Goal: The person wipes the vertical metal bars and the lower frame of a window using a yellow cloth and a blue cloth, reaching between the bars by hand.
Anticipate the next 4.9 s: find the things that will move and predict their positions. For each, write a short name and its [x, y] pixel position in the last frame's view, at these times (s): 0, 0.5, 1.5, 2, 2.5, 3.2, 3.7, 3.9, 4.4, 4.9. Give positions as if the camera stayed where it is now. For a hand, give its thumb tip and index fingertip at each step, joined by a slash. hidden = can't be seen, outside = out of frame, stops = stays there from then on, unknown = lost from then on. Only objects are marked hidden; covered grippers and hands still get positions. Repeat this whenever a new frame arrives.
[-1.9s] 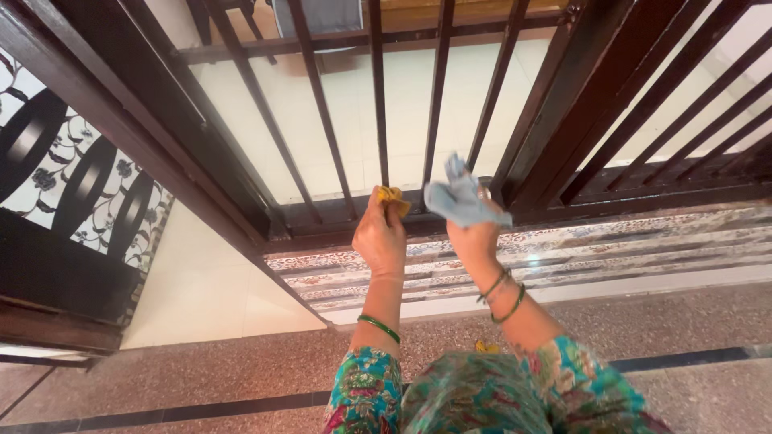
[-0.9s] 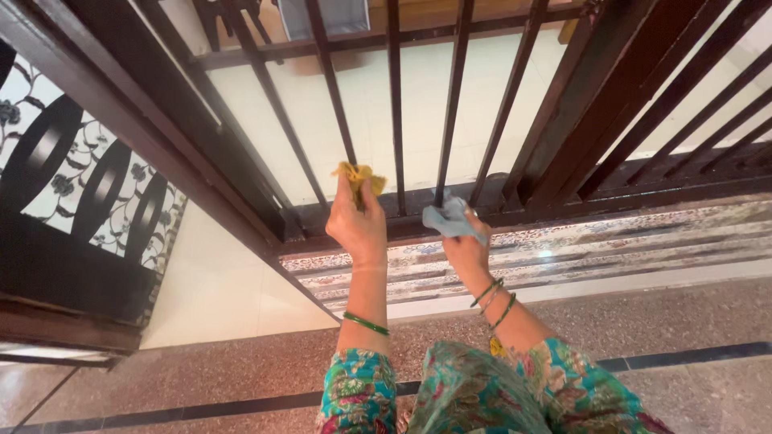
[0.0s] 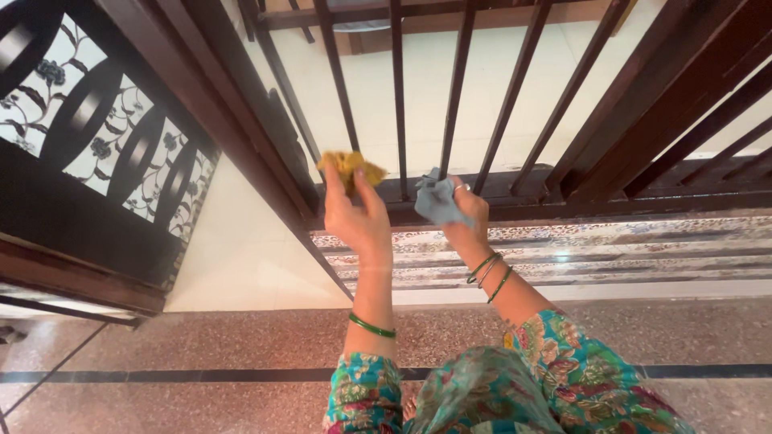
yellow cloth: [351, 168] [365, 187] [342, 191] [403, 193] [404, 190] [414, 189] [411, 192] [418, 191] [443, 196] [437, 196]
blue cloth: [439, 201] [445, 223] [413, 207] [459, 197] [436, 195] [448, 197] [445, 198] [466, 206] [479, 201] [492, 205]
left hand: [357, 171]/[329, 159] [370, 186]/[349, 178] [344, 192]/[330, 181] [389, 204]/[387, 186] [385, 207]/[384, 180] [393, 207]/[395, 179] [390, 203]/[393, 180] [401, 202]/[404, 182] [422, 201]/[424, 180] [416, 201]/[424, 182]
right hand: [433, 198]/[439, 179] [441, 220]/[452, 200] [411, 210]/[414, 191] [466, 193]/[459, 177] [447, 205]/[438, 180] [467, 209]/[451, 186] [459, 212]/[446, 182] [467, 207]/[462, 183] [487, 204]/[478, 179] [492, 209]/[487, 184]

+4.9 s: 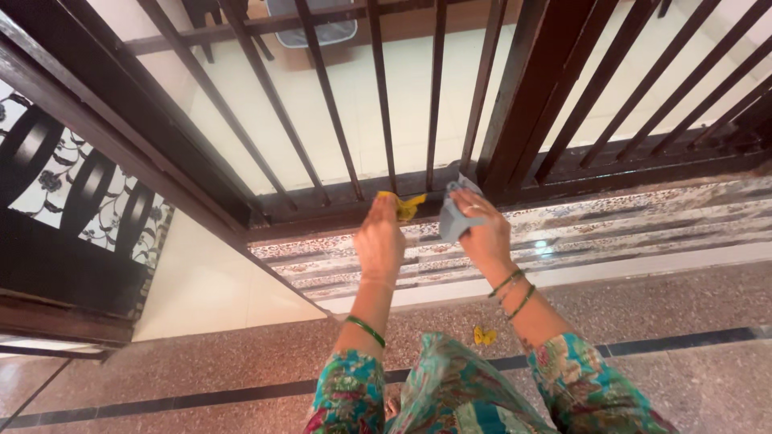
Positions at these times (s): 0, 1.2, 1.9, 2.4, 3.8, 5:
yellow cloth: [403, 205] [391, 161] [401, 197] [351, 151] [320, 159] [345, 207]
blue cloth: [456, 211] [482, 149] [459, 205] [440, 170] [412, 175] [419, 221]
left hand: [383, 212]/[389, 192] [386, 173]/[366, 152] [395, 205]/[384, 188] [351, 162]/[323, 142] [321, 166]/[292, 148] [342, 214]/[326, 200]
right hand: [456, 215]/[450, 191] [460, 146]/[484, 111] [456, 206]/[462, 194] [435, 151]/[454, 118] [407, 163]/[418, 132] [420, 213]/[424, 195]

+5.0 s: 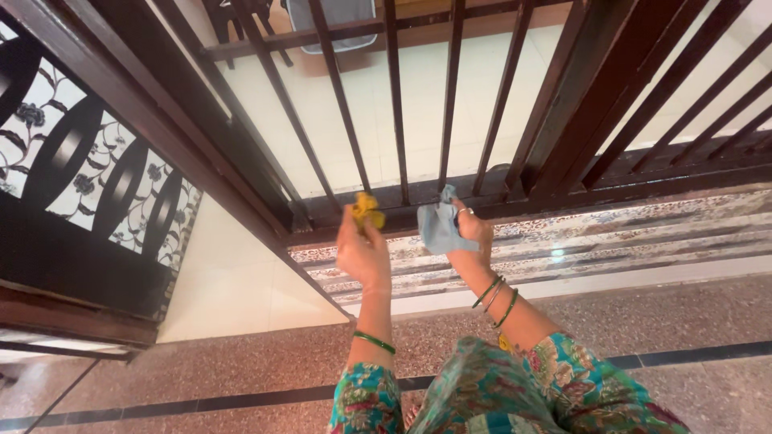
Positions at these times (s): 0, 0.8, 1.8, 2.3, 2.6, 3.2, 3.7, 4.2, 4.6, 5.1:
yellow cloth: [368, 211] [359, 193] [315, 169] [346, 196] [351, 214] [354, 173] [376, 185] [382, 200] [388, 196] [391, 168]
blue cloth: [443, 227] [421, 209] [409, 184] [407, 214] [404, 220] [413, 191] [410, 203] [412, 220] [446, 209] [428, 200]
left hand: [366, 219]/[349, 205] [359, 203]/[336, 184] [317, 179]/[291, 166] [340, 205]/[322, 189] [345, 221]/[329, 207] [354, 186]/[326, 170] [375, 199]/[358, 180] [377, 212]/[364, 194] [386, 199]/[371, 184] [391, 181]/[374, 161]
right hand: [443, 218]/[448, 200] [417, 193]/[421, 170] [411, 172]/[420, 148] [407, 201]/[413, 181] [405, 211]/[410, 190] [409, 179]/[419, 156] [402, 195]/[406, 184] [410, 208]/[416, 199] [446, 198]/[452, 180] [422, 186]/[425, 170]

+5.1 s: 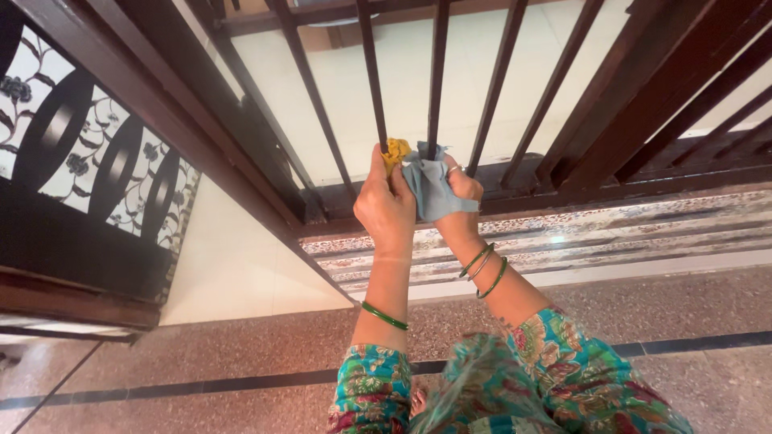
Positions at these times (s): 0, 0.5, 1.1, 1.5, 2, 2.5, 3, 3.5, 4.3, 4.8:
yellow cloth: [396, 152] [394, 182] [397, 166] [404, 136] [407, 173] [399, 201] [446, 116] [448, 156] [413, 201] [391, 147]
blue cloth: [434, 186] [423, 205] [473, 174] [440, 160] [440, 195] [449, 220] [481, 149] [483, 182] [505, 211] [512, 162]
left hand: [396, 165]/[377, 144] [394, 191]/[382, 175] [399, 168]/[378, 152] [408, 148]/[386, 129] [409, 181]/[392, 164] [401, 208]/[383, 191] [443, 131]/[422, 102] [447, 169]/[435, 146] [414, 204]/[397, 185] [391, 155]/[368, 134]
right hand: [429, 171]/[432, 154] [424, 194]/[432, 188] [461, 162]/[474, 139] [428, 156]/[438, 133] [433, 195]/[438, 174] [446, 199]/[444, 187] [475, 136]/[482, 119] [473, 170]/[484, 151] [525, 185]/[510, 171] [515, 143]/[528, 121]

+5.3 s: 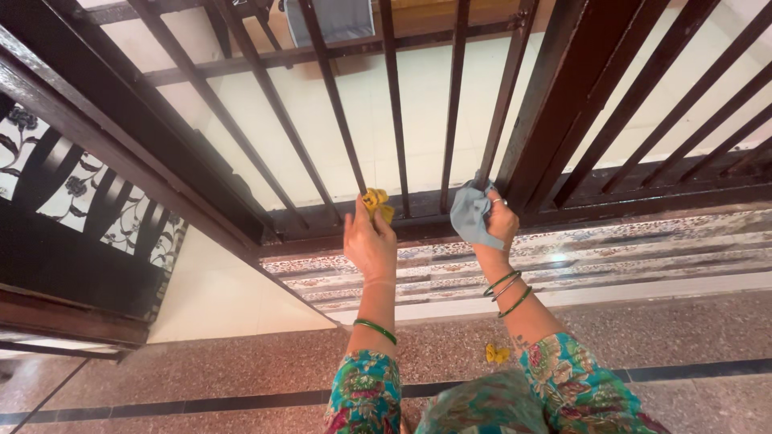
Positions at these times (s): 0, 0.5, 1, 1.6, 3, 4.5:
yellow cloth: [376, 203] [357, 219] [343, 195] [355, 210] [332, 213] [379, 218]
blue cloth: [472, 215] [476, 227] [457, 194] [447, 217] [426, 221] [410, 230]
left hand: [375, 213]/[360, 196] [358, 224]/[342, 211] [345, 196]/[330, 183] [355, 215]/[337, 198] [333, 220]/[316, 203] [373, 228]/[363, 211]
right hand: [470, 206]/[481, 190] [479, 219]/[487, 205] [458, 176]/[466, 158] [450, 209]/[457, 193] [429, 209]/[435, 199] [409, 219]/[417, 202]

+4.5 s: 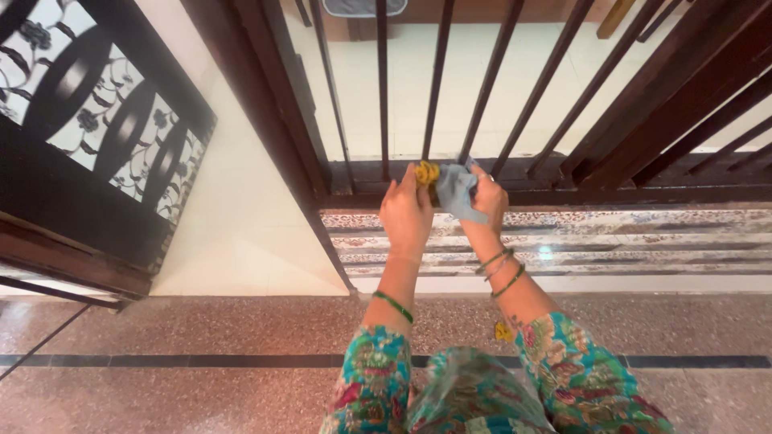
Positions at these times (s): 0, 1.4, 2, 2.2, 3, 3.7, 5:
yellow cloth: [426, 175] [406, 174] [376, 132] [377, 149] [472, 145] [448, 154] [472, 163]
blue cloth: [456, 190] [444, 197] [488, 171] [482, 182] [530, 152] [470, 179] [523, 170]
left hand: [418, 185]/[410, 165] [398, 182]/[389, 162] [372, 146]/[351, 122] [372, 161]/[353, 136] [458, 153]/[449, 123] [443, 167]/[431, 142] [459, 170]/[450, 145]
right hand: [457, 179]/[467, 162] [447, 182]/[449, 168] [491, 153]/[505, 130] [489, 166]/[496, 150] [540, 134]/[553, 116] [481, 178]/[472, 162] [539, 178]/[534, 152]

